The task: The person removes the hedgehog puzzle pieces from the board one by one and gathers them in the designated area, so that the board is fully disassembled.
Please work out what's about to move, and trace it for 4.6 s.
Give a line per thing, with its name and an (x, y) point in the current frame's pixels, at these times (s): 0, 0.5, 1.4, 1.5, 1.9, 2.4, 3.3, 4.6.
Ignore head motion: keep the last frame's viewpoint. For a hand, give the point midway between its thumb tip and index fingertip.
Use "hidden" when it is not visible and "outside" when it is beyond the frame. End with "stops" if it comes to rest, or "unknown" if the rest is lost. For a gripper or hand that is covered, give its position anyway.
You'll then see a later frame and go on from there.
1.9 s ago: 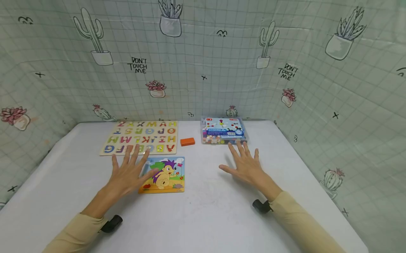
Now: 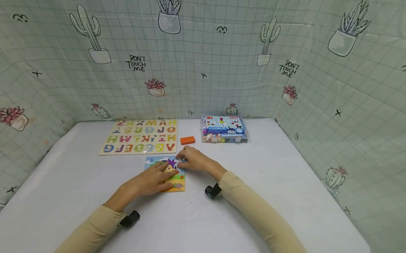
jigsaw piece with pink butterfly: (178, 164) (178, 163) (178, 162) (178, 162) (178, 162) (186, 163) (231, 161) (237, 160)
right hand: (179, 162) (179, 162) (179, 161) (179, 161) (179, 160) (189, 161) (234, 159) (238, 159)

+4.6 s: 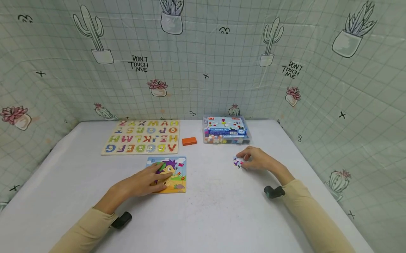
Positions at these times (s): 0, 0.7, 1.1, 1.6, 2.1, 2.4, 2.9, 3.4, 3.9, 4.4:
jigsaw piece with purple spikes and green leaf: (167, 163) (167, 163) (167, 163) (167, 163) (167, 163) (167, 163) (166, 163) (166, 163) (167, 161) (193, 161)
right hand: (240, 161) (214, 159) (192, 160) (175, 162) (173, 162) (173, 161) (173, 162) (172, 162) (175, 160) (200, 159)

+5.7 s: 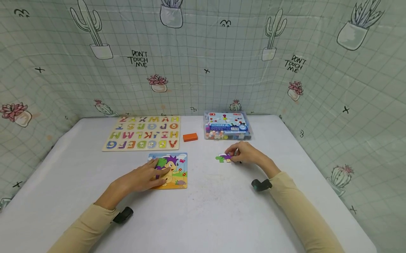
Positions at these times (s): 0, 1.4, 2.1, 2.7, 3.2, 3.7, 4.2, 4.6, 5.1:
jigsaw piece with blue sky and green leaf: (155, 157) (155, 157) (155, 157) (155, 157) (154, 160) (155, 160) (161, 160) (176, 156) (197, 159)
right hand: (230, 156) (179, 159) (162, 159) (161, 159) (159, 159) (160, 158) (165, 158) (179, 155) (200, 158)

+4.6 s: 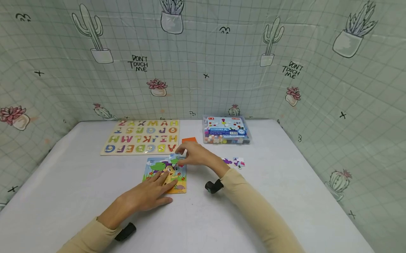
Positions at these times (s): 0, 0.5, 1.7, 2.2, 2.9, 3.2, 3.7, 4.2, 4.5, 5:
jigsaw piece with blue sky and green leaf: (176, 160) (196, 163) (208, 164) stops
right hand: (179, 158) (200, 162) (211, 162) (211, 162) (193, 168) (186, 169) (178, 172) stops

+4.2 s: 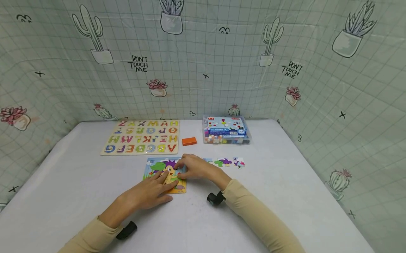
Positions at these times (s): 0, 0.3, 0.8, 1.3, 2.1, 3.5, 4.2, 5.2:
jigsaw piece with red flowers and grass: (178, 174) (178, 174) (178, 174) (177, 175) (178, 175) (222, 169) (238, 173) (239, 174)
right hand: (178, 172) (178, 172) (178, 172) (179, 172) (180, 172) (225, 168) (242, 174) (240, 173)

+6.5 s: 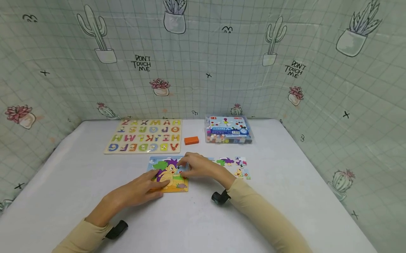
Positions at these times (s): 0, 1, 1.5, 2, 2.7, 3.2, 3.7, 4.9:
jigsaw piece with yellow hedgehog body: (167, 174) (167, 174) (167, 172) (167, 172) (169, 172) (182, 172) (203, 173) (228, 176)
right hand: (181, 170) (168, 171) (167, 172) (168, 172) (170, 171) (182, 171) (203, 171) (228, 174)

